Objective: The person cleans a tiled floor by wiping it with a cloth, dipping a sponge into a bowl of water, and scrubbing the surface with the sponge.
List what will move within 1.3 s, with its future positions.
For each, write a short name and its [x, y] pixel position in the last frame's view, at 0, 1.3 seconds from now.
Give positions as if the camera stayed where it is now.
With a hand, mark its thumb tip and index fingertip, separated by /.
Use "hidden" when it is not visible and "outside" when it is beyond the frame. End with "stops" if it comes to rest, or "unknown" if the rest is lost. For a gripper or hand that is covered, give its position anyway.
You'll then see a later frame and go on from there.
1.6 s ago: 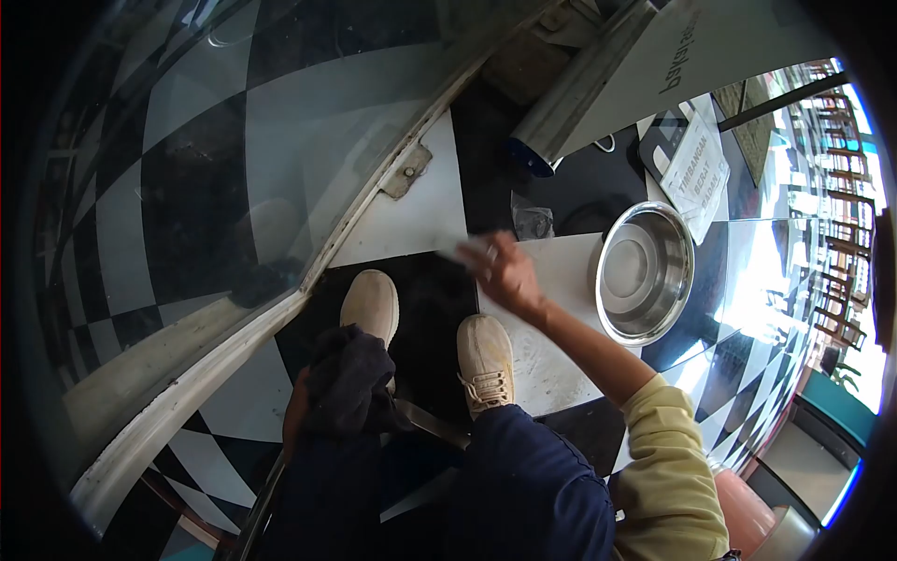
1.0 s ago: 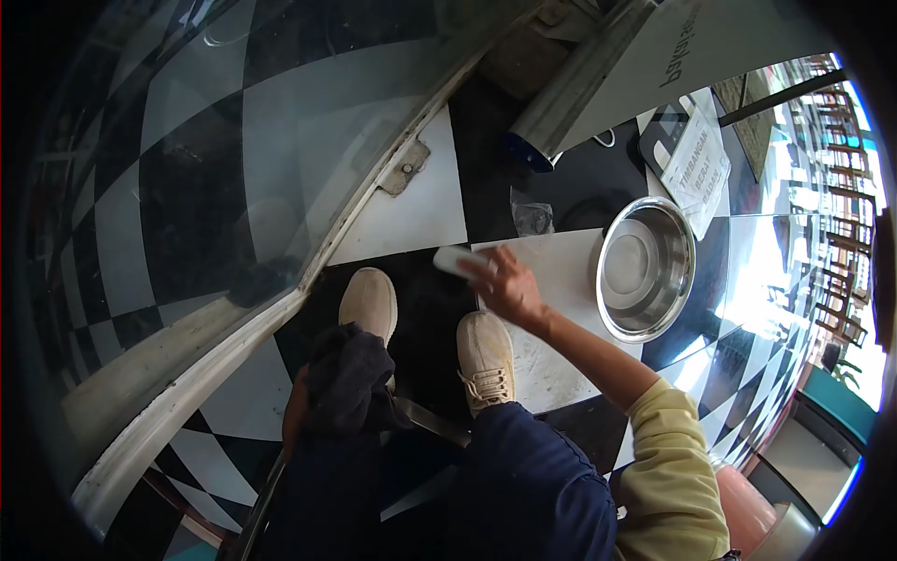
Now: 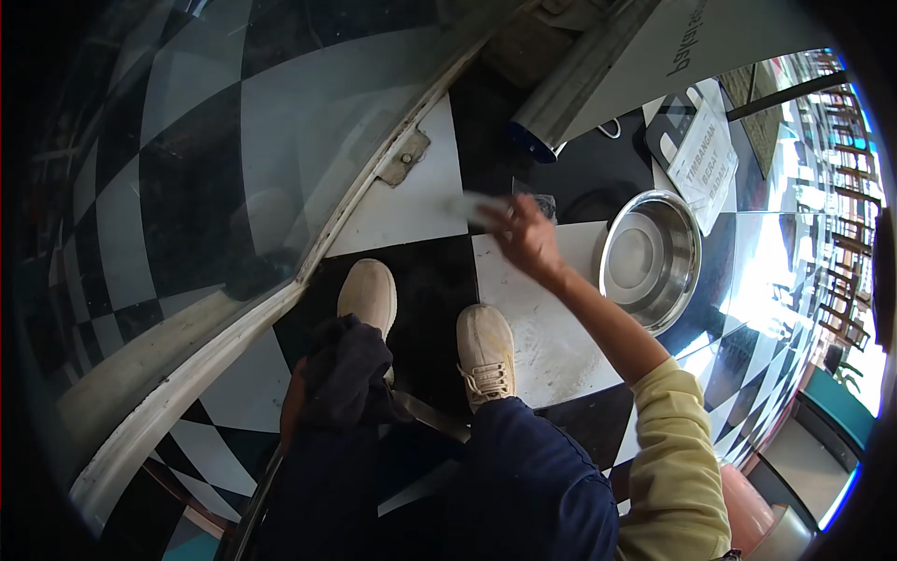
white sponge: [484, 210] [465, 205]
right hand: [489, 239]/[474, 220] [457, 223]/[444, 204]

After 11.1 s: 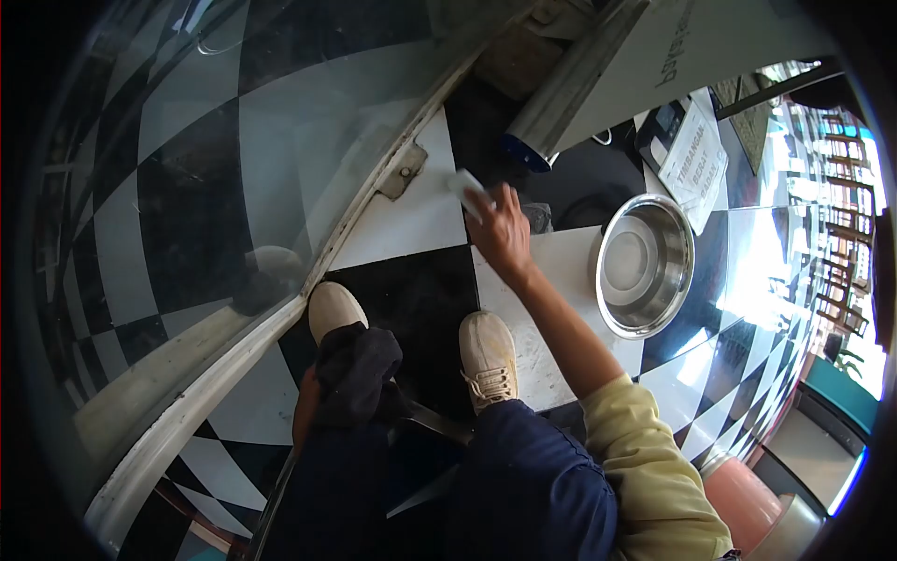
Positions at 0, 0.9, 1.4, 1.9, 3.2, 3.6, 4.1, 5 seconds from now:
white sponge: [471, 194] [452, 273] [467, 271] [485, 208] [476, 244] [480, 245] [476, 216] [469, 176]
left hand: [355, 366]/[358, 348] [369, 361]/[362, 336] [364, 355]/[364, 334] [376, 361]/[371, 339] [368, 361]/[362, 340] [371, 358]/[364, 336] stops
right hand: [478, 225]/[469, 198] [473, 282]/[461, 264] [483, 288]/[470, 272] [485, 243]/[475, 224] [487, 263]/[473, 246] [487, 262]/[478, 237] [484, 240]/[474, 215] [476, 210]/[468, 183]

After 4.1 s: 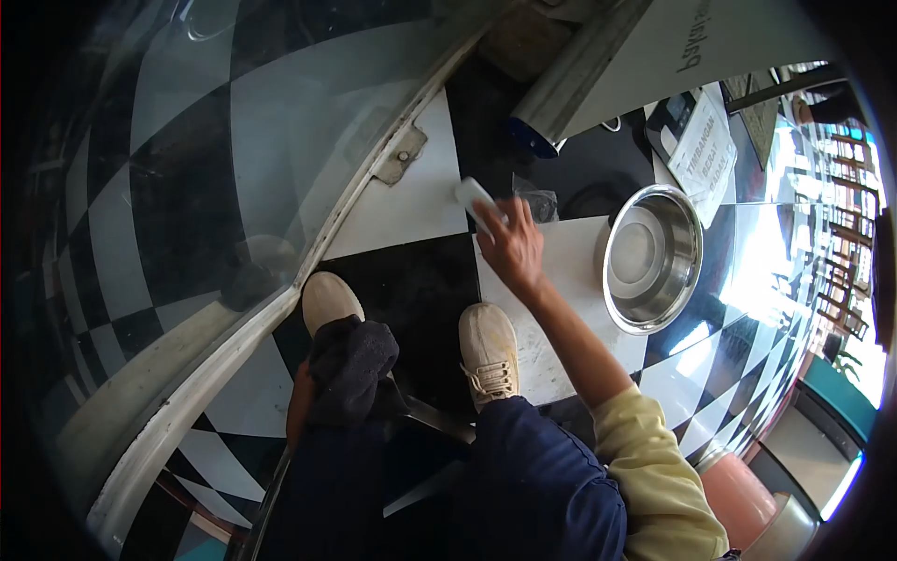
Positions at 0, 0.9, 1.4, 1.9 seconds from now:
white sponge: [478, 203] [471, 161] [475, 190] [427, 246]
right hand: [486, 229]/[476, 203] [478, 197]/[469, 168] [470, 226]/[462, 200] [450, 249]/[435, 234]

